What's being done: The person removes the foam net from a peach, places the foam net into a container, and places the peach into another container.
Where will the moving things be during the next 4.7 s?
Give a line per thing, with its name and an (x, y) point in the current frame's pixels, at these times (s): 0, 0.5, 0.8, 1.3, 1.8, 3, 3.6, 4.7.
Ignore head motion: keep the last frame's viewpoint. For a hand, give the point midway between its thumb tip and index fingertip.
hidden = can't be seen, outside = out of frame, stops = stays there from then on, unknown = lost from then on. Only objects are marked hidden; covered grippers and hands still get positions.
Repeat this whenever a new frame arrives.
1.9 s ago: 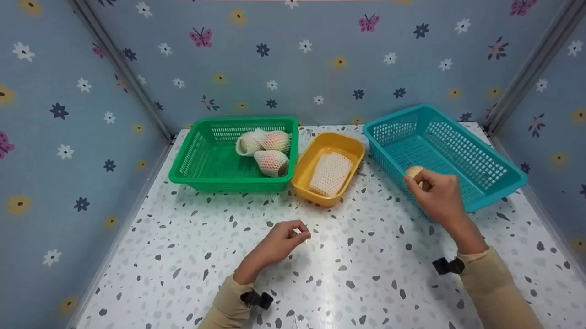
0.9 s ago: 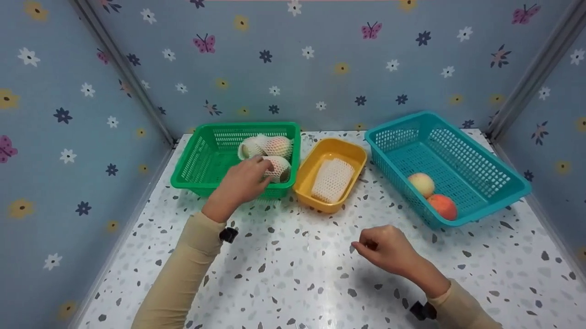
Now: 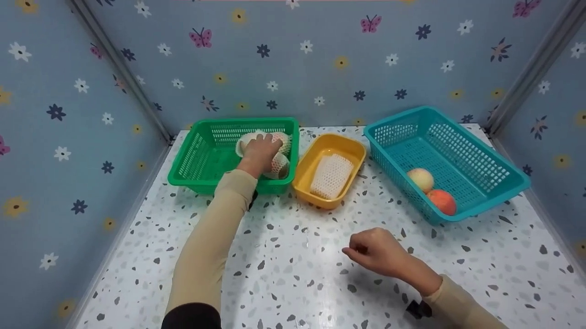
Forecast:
pink-orange peach: (277, 165) (277, 165) (277, 165) (277, 165) (277, 165) (296, 164) (316, 202) (337, 231)
white foam net: (278, 164) (278, 164) (278, 164) (279, 165) (279, 165) (302, 163) (322, 203) (343, 232)
left hand: (270, 151) (273, 158) (273, 159) (271, 157) (270, 157) (288, 165) (310, 202) (333, 228)
right hand: (343, 249) (340, 254) (340, 257) (343, 257) (349, 256) (363, 249) (367, 248) (370, 248)

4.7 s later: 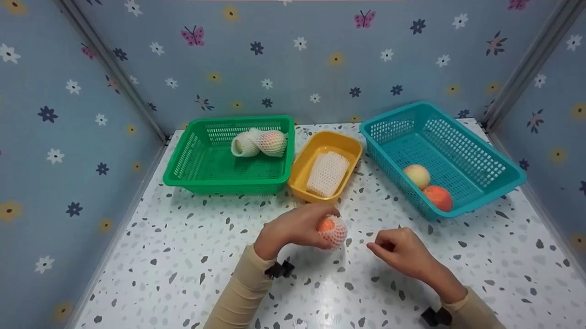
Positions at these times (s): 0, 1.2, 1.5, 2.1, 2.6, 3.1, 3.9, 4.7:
pink-orange peach: (331, 230) (336, 241) (341, 238) (337, 238) (334, 237) (338, 236) (340, 234) (346, 235)
white foam net: (335, 232) (337, 240) (343, 237) (338, 236) (335, 233) (339, 232) (340, 228) (348, 231)
left hand: (329, 227) (334, 221) (342, 229) (336, 222) (331, 215) (333, 215) (331, 210) (319, 207)
right hand: (366, 246) (370, 245) (370, 244) (371, 243) (371, 241) (373, 241) (374, 241) (371, 218)

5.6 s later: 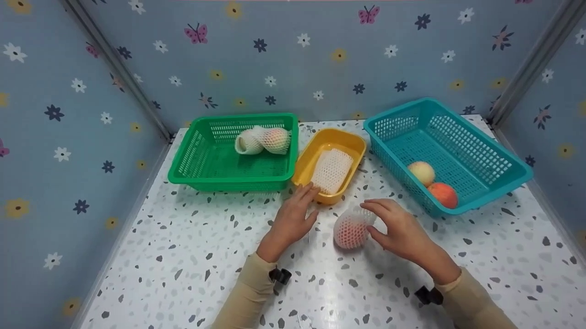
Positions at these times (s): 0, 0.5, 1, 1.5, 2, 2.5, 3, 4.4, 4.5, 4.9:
pink-orange peach: (351, 232) (351, 232) (350, 233) (350, 230) (346, 225) (347, 213) (353, 197) stops
white foam net: (353, 228) (353, 228) (350, 228) (351, 225) (349, 216) (351, 202) (353, 200) (324, 162) (323, 156) (314, 149)
right hand: (358, 212) (354, 211) (351, 210) (349, 206) (350, 196) (355, 191) (361, 188) (325, 154) (322, 151) (310, 147)

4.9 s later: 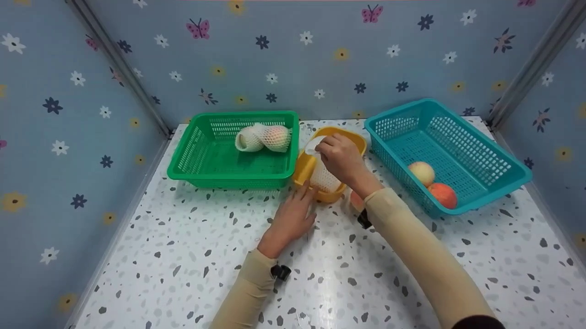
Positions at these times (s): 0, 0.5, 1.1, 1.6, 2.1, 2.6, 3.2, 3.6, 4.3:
white foam net: (315, 147) (312, 161) (314, 168) (315, 171) (316, 165) stops
right hand: (311, 145) (304, 158) (305, 176) (308, 170) (308, 166) (306, 175) (307, 178) (307, 179) (310, 170)

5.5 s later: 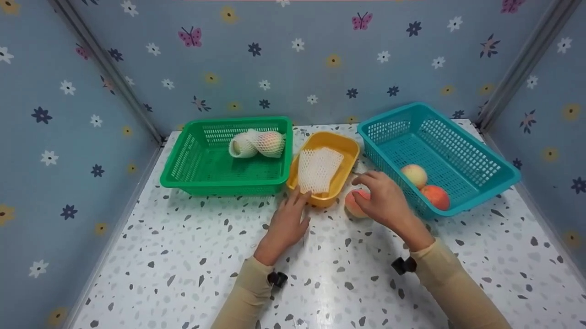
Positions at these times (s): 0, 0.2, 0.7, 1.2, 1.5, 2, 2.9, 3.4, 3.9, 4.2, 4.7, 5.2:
pink-orange peach: (358, 204) (358, 204) (356, 203) (355, 203) (357, 201) (383, 181) (440, 168) (448, 174) (448, 178) (448, 181) (451, 185) (453, 186)
right hand: (345, 185) (346, 188) (343, 195) (342, 196) (345, 195) (374, 178) (429, 160) (436, 166) (435, 171) (435, 173) (435, 169) (438, 166)

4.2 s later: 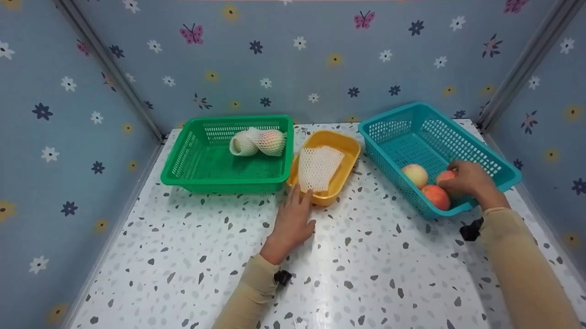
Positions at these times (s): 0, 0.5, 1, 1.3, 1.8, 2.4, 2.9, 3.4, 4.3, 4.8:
right hand: (435, 173) (436, 169) (439, 166) (441, 163) (437, 153) (397, 176) (383, 197) (382, 207) (378, 218) (377, 222)

